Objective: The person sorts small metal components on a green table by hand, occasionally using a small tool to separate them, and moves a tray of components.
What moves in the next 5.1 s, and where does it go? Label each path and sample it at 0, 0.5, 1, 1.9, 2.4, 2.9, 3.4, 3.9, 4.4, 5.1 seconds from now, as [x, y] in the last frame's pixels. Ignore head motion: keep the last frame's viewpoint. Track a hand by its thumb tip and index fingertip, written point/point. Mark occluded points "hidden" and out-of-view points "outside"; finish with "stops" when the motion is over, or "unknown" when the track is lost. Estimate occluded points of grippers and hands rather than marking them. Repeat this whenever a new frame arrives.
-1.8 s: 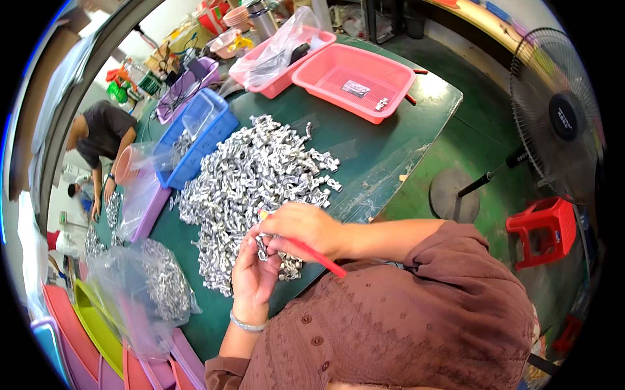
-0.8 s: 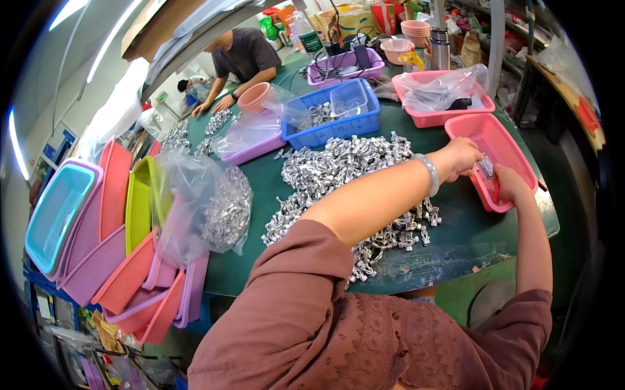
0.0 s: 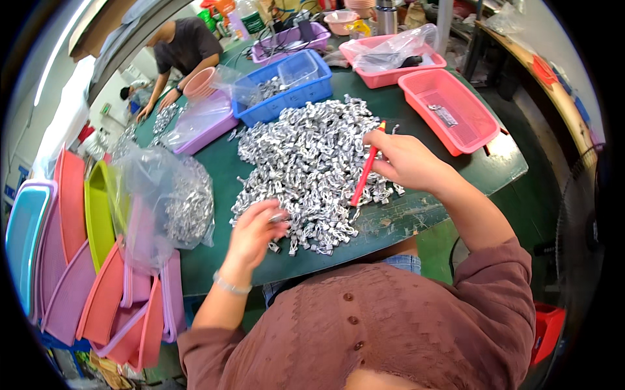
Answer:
red pencil: [367, 168] [404, 99] [391, 102] [397, 111] stops
small silver metal part: [279, 217] hidden hidden hidden [206, 261] stops
left hand: [268, 210]/[276, 203] [211, 265]/[210, 257] [215, 262]/[211, 253] [204, 256]/[201, 246] [232, 245]/[230, 237] [278, 231]/[276, 218] [286, 226]/[282, 211] [280, 214]/[283, 216] [278, 214]/[281, 213] [272, 217]/[281, 205]
right hand: [377, 164]/[372, 146] [416, 99]/[425, 93] [402, 115]/[397, 118] [355, 149]/[351, 141] [306, 217]/[300, 215] [290, 221]/[283, 218] [291, 224]/[285, 222] [294, 218]/[286, 210] [293, 219]/[285, 211] [290, 233]/[288, 205]

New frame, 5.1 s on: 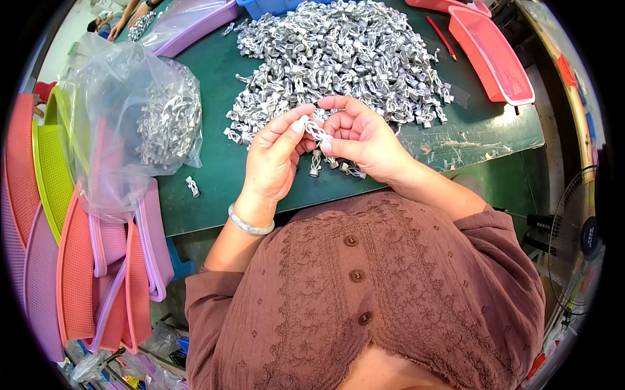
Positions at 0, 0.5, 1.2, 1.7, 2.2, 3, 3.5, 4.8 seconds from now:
small silver metal part: [315, 131] [313, 130] hidden hidden outside [342, 70] [344, 80] [343, 80]
left hand: [299, 122]/[310, 107] [293, 119]/[305, 107] [222, 133]/[235, 118] [67, 182]/[61, 140] [76, 141]/[56, 108] [328, 87]/[331, 95] [335, 98]/[340, 106] [333, 96]/[347, 100]
right hand: [325, 146]/[320, 108] [325, 141]/[317, 112] outside outside outside [360, 72]/[338, 50] [355, 76]/[337, 59] [357, 80]/[339, 63]

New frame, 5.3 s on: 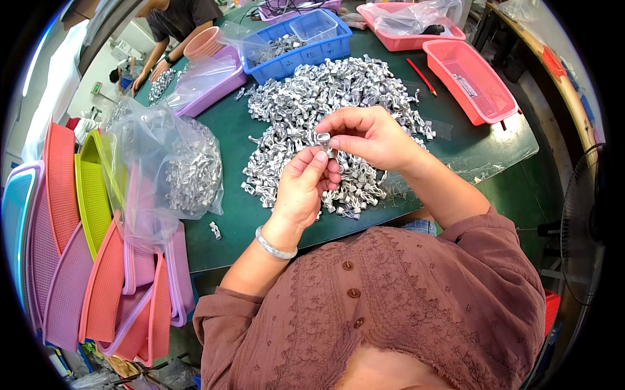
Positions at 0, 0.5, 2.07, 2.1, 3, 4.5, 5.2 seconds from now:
small silver metal part: [323, 141] [325, 143] [315, 26] [312, 18] hidden hidden hidden
left hand: [321, 153]/[329, 154] [321, 154]/[329, 152] [307, 178]/[314, 179] [305, 179]/[312, 180] [291, 202]/[296, 200] [300, 183]/[303, 167] [298, 179]/[305, 165]
right hand: [335, 142]/[320, 130] [336, 145]/[321, 133] [319, 25]/[320, 29] [318, 18]/[318, 22] [327, 143]/[326, 140] [321, 194]/[307, 183] [323, 185]/[313, 178]

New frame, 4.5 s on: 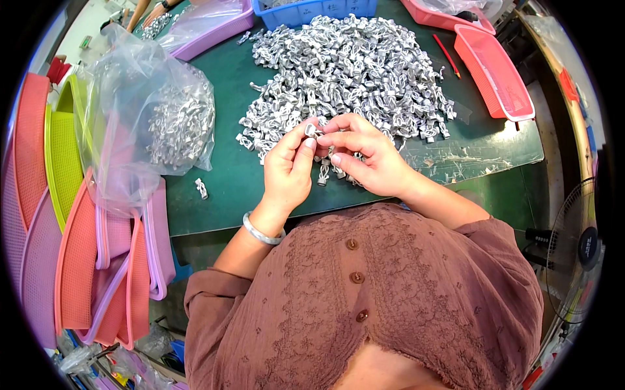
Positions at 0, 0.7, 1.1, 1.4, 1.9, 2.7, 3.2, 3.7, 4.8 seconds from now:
small silver metal part: [312, 132] [320, 136] [318, 136] [325, 136] [323, 143] [294, 166] [298, 154] [298, 147] hidden
small silver metal part: hidden hidden hidden hidden hidden hidden [328, 133] [326, 136] [318, 143]
left hand: [311, 140]/[316, 122] [310, 136]/[319, 121] [311, 138]/[316, 121] [316, 141]/[315, 115] [323, 148]/[312, 108] [296, 148]/[297, 143] [328, 144]/[324, 127] [323, 141]/[320, 125] [312, 132]/[318, 138]
right hand: [337, 156]/[322, 141] [340, 147]/[327, 137] [338, 146]/[329, 139] [340, 143]/[333, 135] [338, 152]/[338, 122] [337, 126]/[336, 120] [338, 137]/[328, 134] [338, 144]/[327, 142] [344, 140]/[322, 150]

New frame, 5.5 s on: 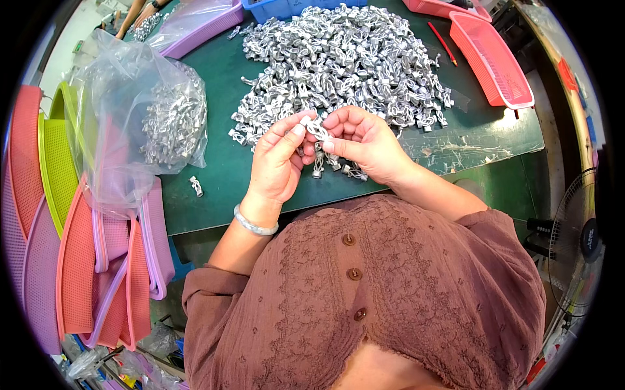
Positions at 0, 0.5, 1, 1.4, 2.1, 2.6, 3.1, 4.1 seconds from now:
small silver metal part: hidden [285, 152] [267, 151] [261, 156] [283, 156] hidden hidden [296, 160]
small silver metal part: [315, 130] [298, 142] [282, 163] [280, 177] hidden hidden hidden hidden
left hand: [299, 126]/[310, 114] [276, 126]/[284, 131] [282, 141]/[280, 132] [283, 146]/[279, 139] [315, 143]/[312, 131] [303, 128]/[308, 138] [301, 127]/[305, 137] [293, 132]/[308, 125]
right hand: [327, 144]/[325, 127] [331, 156]/[332, 139] [318, 148]/[323, 143] [316, 148]/[319, 141] [320, 143]/[317, 136] [334, 132]/[316, 128] [335, 129]/[316, 126] [322, 157]/[319, 127]

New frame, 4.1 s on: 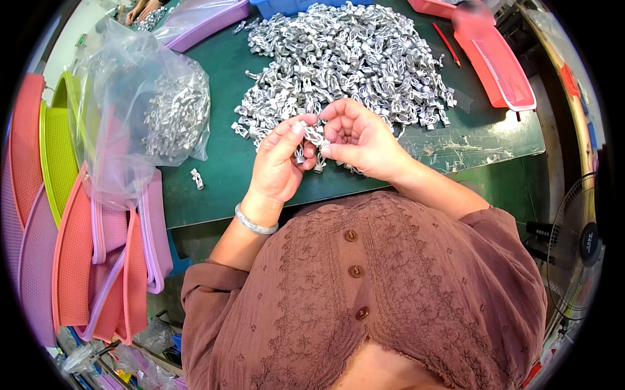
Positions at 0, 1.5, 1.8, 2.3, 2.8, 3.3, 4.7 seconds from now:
red pencil: [446, 43] [444, 37] [443, 36] [457, 81] [417, 134] [409, 140] [423, 132]
small silver metal part: [314, 136] [324, 141] [324, 141] [328, 142] [326, 139] stops
left hand: [297, 126]/[312, 120] [323, 146]/[320, 139] [327, 144]/[325, 137] stops
right hand: [325, 151]/[323, 121] [453, 48]/[452, 47] [450, 53]/[448, 53] [423, 80]/[421, 82] [361, 142]/[359, 131] [357, 143]/[355, 134] [368, 130]/[363, 119]

